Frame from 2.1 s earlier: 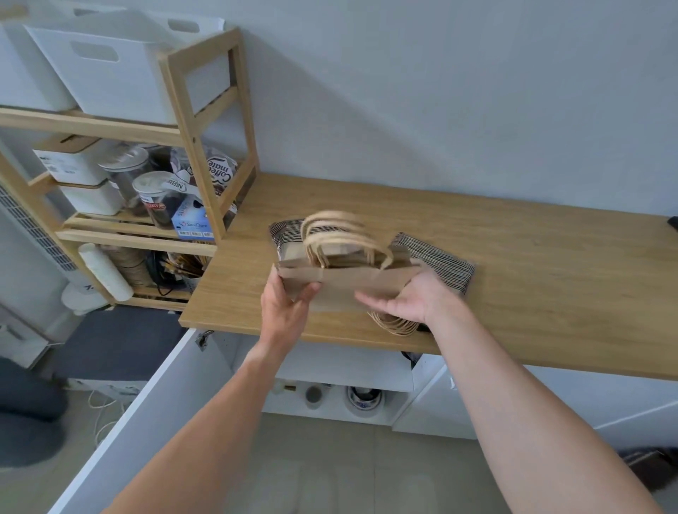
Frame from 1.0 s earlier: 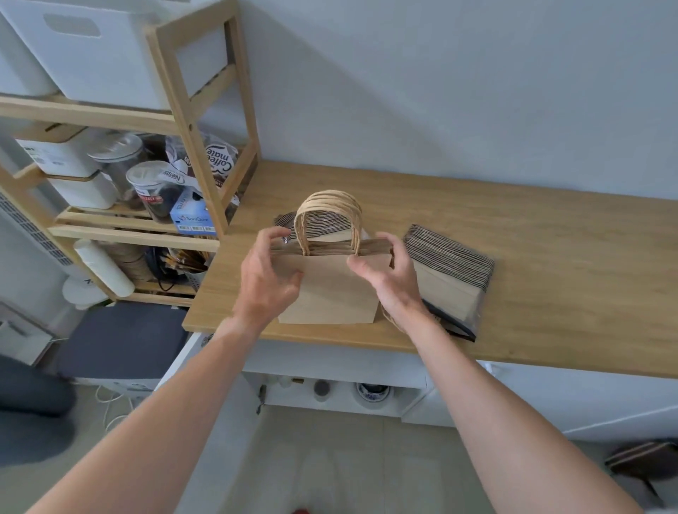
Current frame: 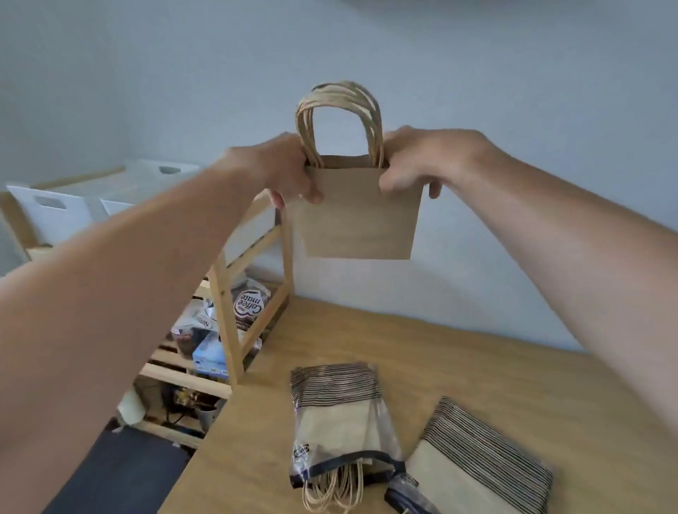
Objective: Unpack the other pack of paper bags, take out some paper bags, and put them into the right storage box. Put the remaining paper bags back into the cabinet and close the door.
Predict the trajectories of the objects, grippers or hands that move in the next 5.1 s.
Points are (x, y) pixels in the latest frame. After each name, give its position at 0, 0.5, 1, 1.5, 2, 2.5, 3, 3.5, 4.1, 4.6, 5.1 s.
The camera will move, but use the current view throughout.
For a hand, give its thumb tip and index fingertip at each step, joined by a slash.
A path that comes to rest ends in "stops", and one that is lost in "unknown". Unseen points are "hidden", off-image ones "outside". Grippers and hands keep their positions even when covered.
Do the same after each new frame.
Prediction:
stack of brown paper bags: (356, 208) (174, 137) (179, 198) (179, 209) (193, 207) (193, 207) hidden hidden hidden hidden hidden
narrow plastic pack of paper bags: (339, 424) (339, 424) (339, 424) (339, 424) (339, 424) (339, 424) (339, 424) (316, 457) outside outside (300, 513)
left hand: (321, 203)/(317, 182) (157, 141)/(164, 134) (155, 216)/(175, 208) (159, 209)/(174, 210) (188, 159)/(188, 168) (283, 194)/(281, 201) (299, 402)/(285, 401) (289, 457)/(282, 447) outside outside outside/(274, 493)
right hand: (391, 194)/(378, 187) (215, 147)/(221, 150) (222, 221)/(222, 221) (214, 236)/(218, 220) (241, 177)/(264, 167) (318, 218)/(341, 202) (335, 409)/(360, 383) (322, 457)/(354, 427) outside outside outside/(321, 500)

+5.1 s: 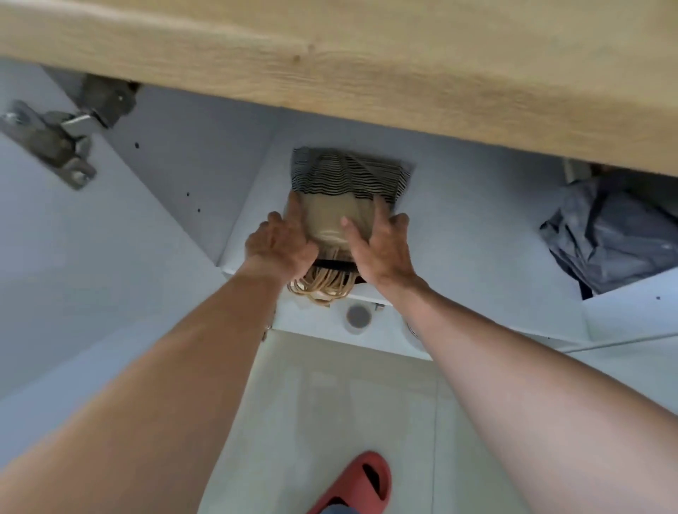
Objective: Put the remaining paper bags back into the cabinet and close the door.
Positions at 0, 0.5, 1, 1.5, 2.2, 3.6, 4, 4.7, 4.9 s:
wide plastic pack of paper bags: outside outside outside outside outside (464, 231) stops
white cabinet door: (90, 286) (90, 286) (90, 286) (90, 286) (90, 286) (90, 286) (90, 286) outside outside
left hand: (307, 237)/(294, 189) (366, 313)/(351, 305) unknown
right hand: (344, 215)/(374, 195) (463, 295)/(490, 267) unknown

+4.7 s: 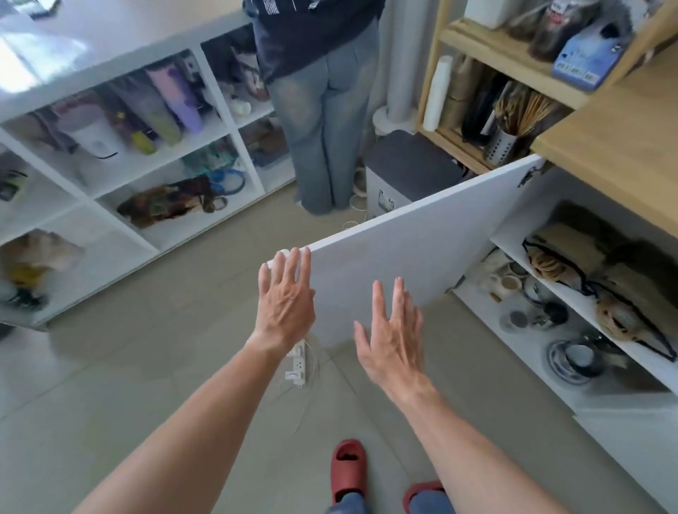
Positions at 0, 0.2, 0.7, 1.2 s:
white cabinet door: (408, 254) (400, 261) (438, 303) (490, 294)
left hand: (306, 296)/(300, 254) (309, 283)/(321, 249) (512, 432)/(507, 386) outside
right hand: (359, 325)/(381, 286) (395, 352)/(419, 314) (545, 455)/(575, 410) outside

